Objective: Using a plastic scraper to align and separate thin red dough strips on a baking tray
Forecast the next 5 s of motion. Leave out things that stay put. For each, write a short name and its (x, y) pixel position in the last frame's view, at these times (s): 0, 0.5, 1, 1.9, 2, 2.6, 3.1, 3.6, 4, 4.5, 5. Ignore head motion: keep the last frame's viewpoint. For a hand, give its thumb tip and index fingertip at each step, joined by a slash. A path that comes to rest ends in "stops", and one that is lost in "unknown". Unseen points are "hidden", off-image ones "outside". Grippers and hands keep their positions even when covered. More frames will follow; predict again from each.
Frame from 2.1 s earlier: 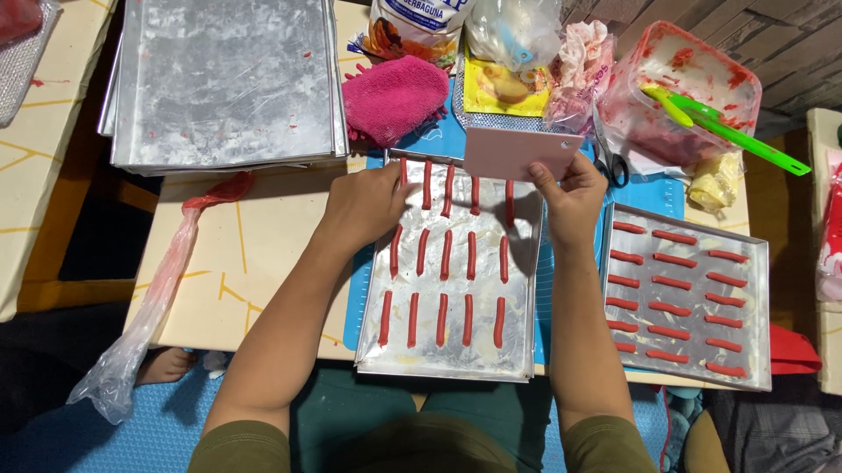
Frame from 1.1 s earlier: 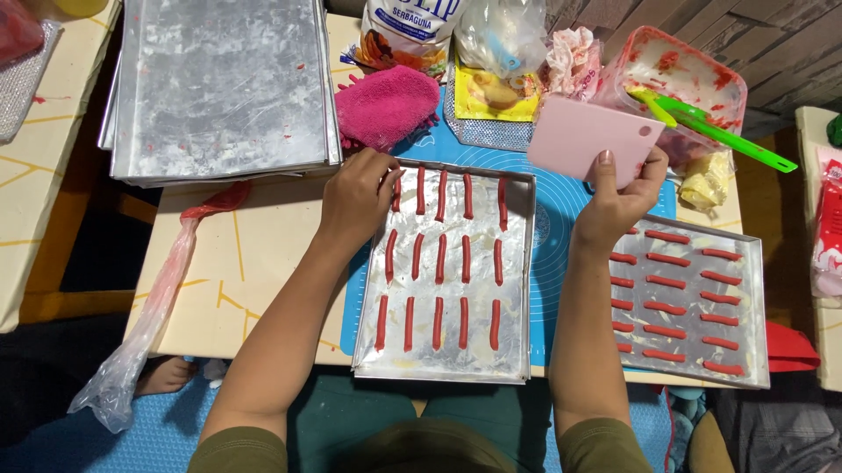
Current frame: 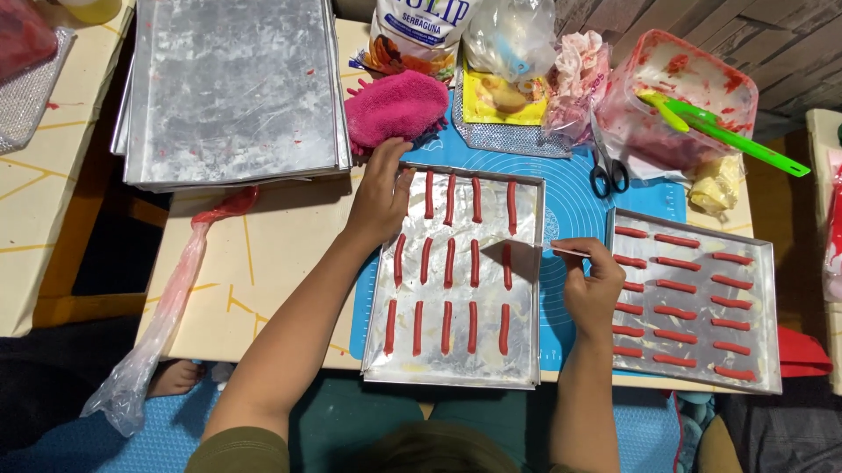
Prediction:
pink plastic scraper: (559, 250) (542, 237) (539, 237) (546, 238) (539, 239) (542, 238) (554, 230) (555, 233) (546, 240) (546, 239) (571, 219)
right hand: (571, 250)/(553, 245) (570, 238)/(554, 236) (569, 242)/(551, 232) (567, 240)/(556, 237) (563, 242)/(548, 237) (558, 239)/(547, 238) (570, 237)/(563, 235) (572, 240)/(565, 238) (563, 240)/(554, 240) (564, 241)/(555, 239) (583, 233)/(581, 227)

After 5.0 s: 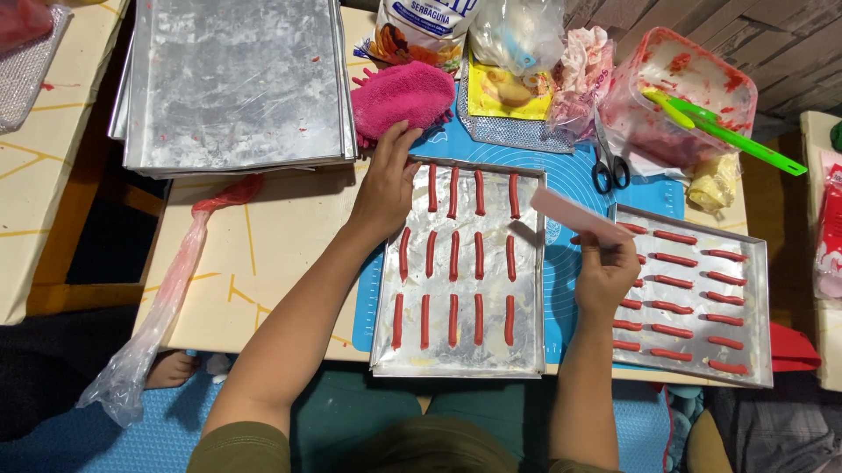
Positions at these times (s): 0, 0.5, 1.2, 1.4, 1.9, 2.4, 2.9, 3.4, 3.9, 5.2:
pink plastic scraper: (579, 215) (566, 213) (550, 217) (570, 213) (614, 203) (550, 181) (662, 125) (663, 111) stops
crumpled red-stained tissue: (585, 55) (585, 55) (585, 55) (585, 55) (585, 55) (585, 55) (585, 55) (585, 55) (589, 48) (597, 69)
left hand: (416, 161)/(421, 131) (414, 157)/(422, 131) (413, 156)/(423, 131) (412, 154)/(422, 130) (421, 155)/(419, 146) (434, 154)/(434, 154) (414, 144)/(417, 142) (571, 105)/(583, 92) (579, 76)/(574, 69) (584, 74)/(570, 78)
right hand: (590, 230)/(589, 223) (577, 232)/(576, 225) (563, 230)/(561, 224) (578, 231)/(577, 225) (610, 229)/(622, 225) (567, 176)/(565, 168) (655, 156)/(668, 148) (647, 146)/(623, 155) (642, 141)/(633, 141) (641, 142)/(618, 156)

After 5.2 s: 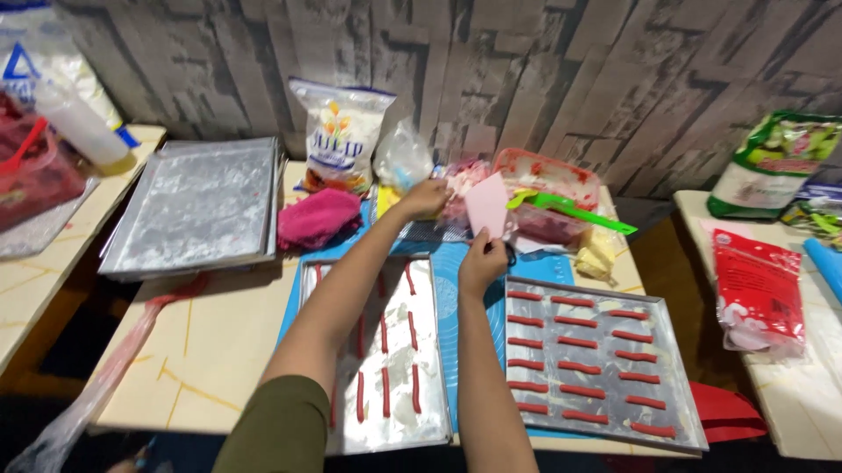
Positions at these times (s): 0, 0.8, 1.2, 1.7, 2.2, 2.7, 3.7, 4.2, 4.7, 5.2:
pink plastic scraper: (485, 206) (416, 245) (411, 271) (402, 265) (397, 266) (426, 250) (437, 248) stops
left hand: (452, 191)/(450, 196) (265, 258)/(269, 255) (264, 269)/(268, 265) (354, 298)/(351, 280) (401, 301)/(381, 276) (387, 286)/(380, 275) (412, 306)/(390, 273) (410, 296)/(395, 274) (407, 299)/(389, 267) (396, 303)/(389, 260)
right hand: (482, 229)/(470, 241) (433, 249)/(429, 264) (423, 266)/(422, 250) (414, 264)/(411, 245) (410, 264)/(405, 245) (442, 253)/(440, 234) (454, 250)/(455, 235) (458, 247)/(458, 232) stops

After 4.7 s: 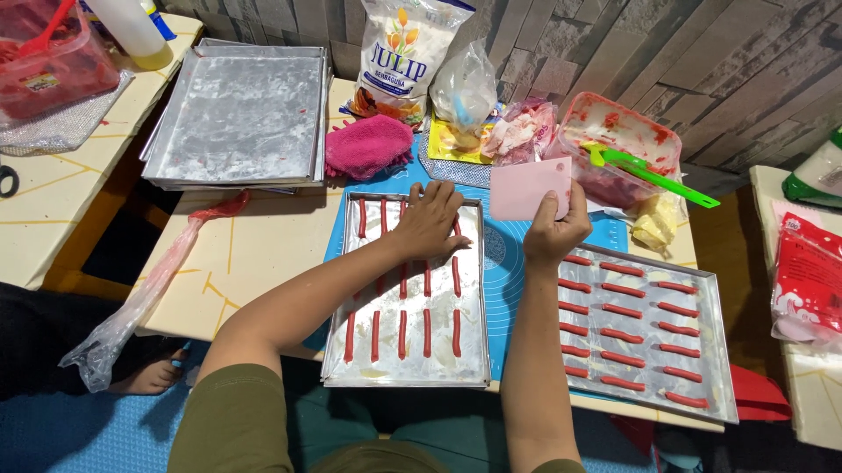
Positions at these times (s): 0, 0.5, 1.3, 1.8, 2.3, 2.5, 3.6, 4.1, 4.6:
pink plastic scraper: (530, 189) (532, 189) (536, 189) (534, 191) (538, 191) (538, 190) (456, 206) (462, 299) (416, 338)
left hand: (470, 244)/(455, 208) (457, 246)/(458, 201) (441, 228)/(442, 178) (439, 241)/(453, 190) (405, 185)/(397, 174) (372, 199)/(358, 210) (332, 248)/(314, 259) (314, 241)/(320, 247) (330, 258)/(329, 242)
right hand: (551, 193)/(554, 176) (553, 194)/(555, 175) (557, 193)/(560, 174) (556, 195)/(559, 177) (560, 195)/(565, 176) (560, 194)/(562, 175) (488, 208)/(479, 209) (484, 299)/(473, 299) (445, 364)/(427, 341)

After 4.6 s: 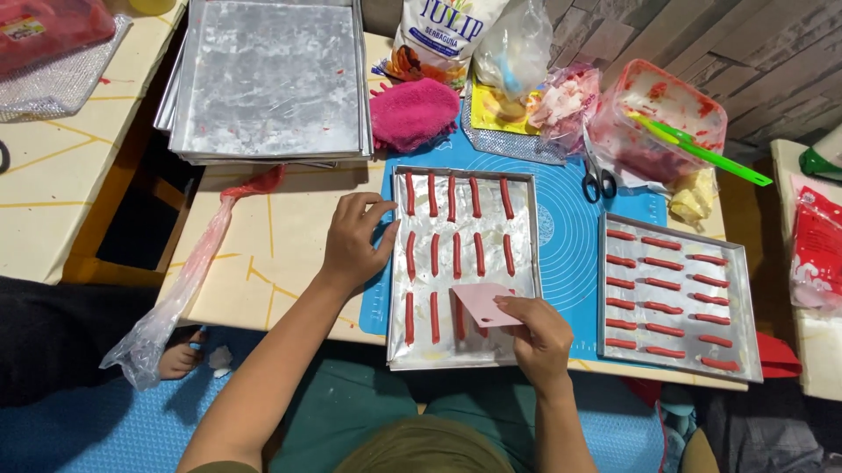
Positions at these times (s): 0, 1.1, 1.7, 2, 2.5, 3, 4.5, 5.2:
pink plastic scraper: (488, 304) (487, 298) (489, 291) (488, 295) (484, 294) (489, 296) (541, 232) (527, 256)
right hand: (517, 327)/(502, 307) (514, 299)/(494, 303) (523, 295)/(495, 296) (523, 299)/(496, 300) (509, 321)/(494, 296) (517, 319)/(504, 296) (552, 243)/(544, 235) (548, 272)/(538, 271)

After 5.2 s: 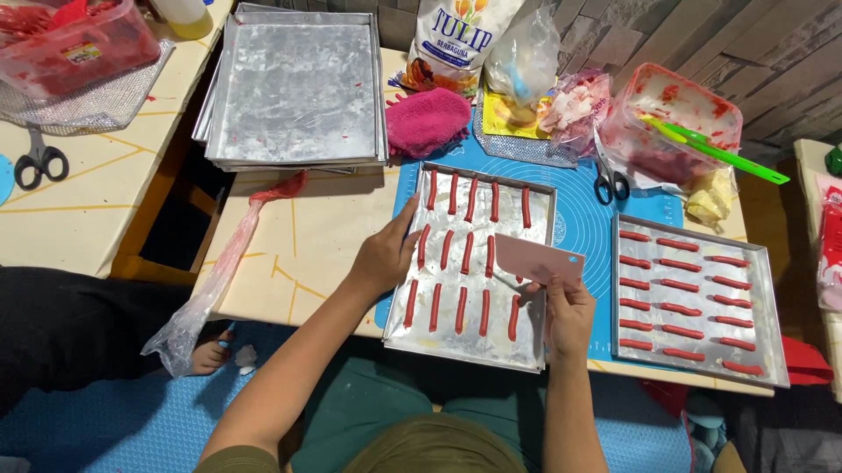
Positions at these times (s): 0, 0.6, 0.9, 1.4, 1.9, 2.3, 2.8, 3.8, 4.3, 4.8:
pink plastic scraper: (538, 260) (581, 234) (551, 181) (512, 202) (499, 209) (490, 217) (484, 222) (475, 221) stops
left hand: (416, 233)/(414, 200) (413, 233)/(419, 206) (414, 233)/(419, 209) (414, 231)/(415, 224) (404, 222)/(399, 239) (407, 223)/(404, 230) (407, 223)/(404, 227) (411, 228)/(409, 233) (438, 254)/(434, 225) (435, 254)/(427, 206)
right hand: (560, 275)/(549, 274) (583, 250)/(586, 234) (566, 193)/(568, 185) (523, 205)/(527, 195) (512, 217)/(514, 213) (506, 230)/(505, 226) (506, 231)/(500, 229) (493, 235)/(487, 231) (490, 232)/(487, 224) (493, 228)/(490, 222)

